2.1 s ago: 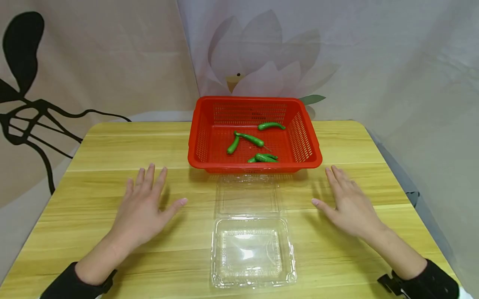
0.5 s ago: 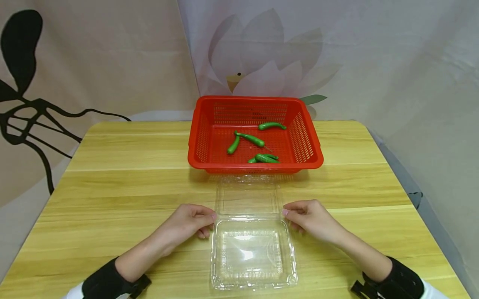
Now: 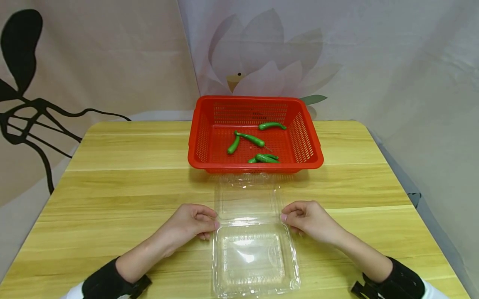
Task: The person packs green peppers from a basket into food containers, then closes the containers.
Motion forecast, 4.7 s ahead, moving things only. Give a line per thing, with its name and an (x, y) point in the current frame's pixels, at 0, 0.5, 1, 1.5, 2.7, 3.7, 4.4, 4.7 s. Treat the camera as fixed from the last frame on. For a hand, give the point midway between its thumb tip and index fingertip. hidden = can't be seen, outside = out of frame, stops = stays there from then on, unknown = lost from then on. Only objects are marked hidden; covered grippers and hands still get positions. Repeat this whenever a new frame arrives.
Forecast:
clear plastic clamshell container: (251, 232) (251, 235) (251, 236) (251, 234) (238, 212) (235, 211) stops
left hand: (216, 221) (215, 227) (215, 227) (214, 226) (210, 213) (205, 212) stops
right hand: (278, 218) (279, 224) (280, 225) (280, 226) (265, 202) (279, 175) (272, 140) (265, 137)

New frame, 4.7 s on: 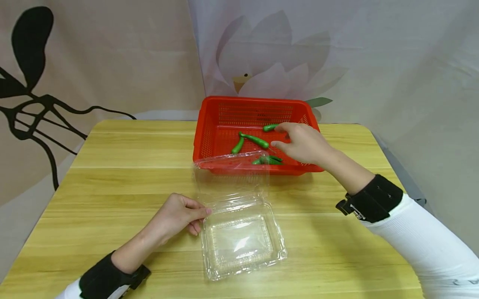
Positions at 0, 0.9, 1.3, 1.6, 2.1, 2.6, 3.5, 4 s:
green pepper: (270, 160) (270, 160) (269, 160) (269, 158) (270, 152) (272, 146) (277, 131) (274, 137)
right hand: (270, 139) (265, 159) (270, 160) (270, 160) (271, 156) (271, 152) (272, 137) (268, 144)

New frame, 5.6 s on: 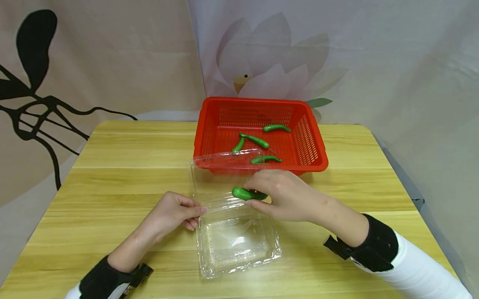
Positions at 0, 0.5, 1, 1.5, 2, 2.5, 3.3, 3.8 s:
green pepper: (249, 194) (241, 217) (236, 226) (235, 235) (233, 235) (237, 233) stops
right hand: (241, 200) (237, 223) (237, 232) (236, 238) (233, 238) (233, 235) (237, 163) (245, 123)

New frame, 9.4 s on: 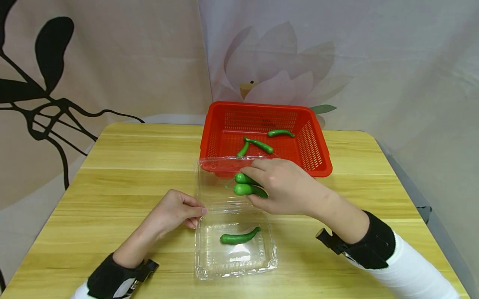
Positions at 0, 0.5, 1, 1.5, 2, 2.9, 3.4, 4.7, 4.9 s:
pair of green peppers: (249, 185) (238, 217) (232, 240) (233, 250) (234, 253) (235, 255) (240, 251) stops
right hand: (243, 185) (233, 218) (234, 242) (239, 251) (236, 255) (237, 254) (233, 246) (257, 125) (259, 118)

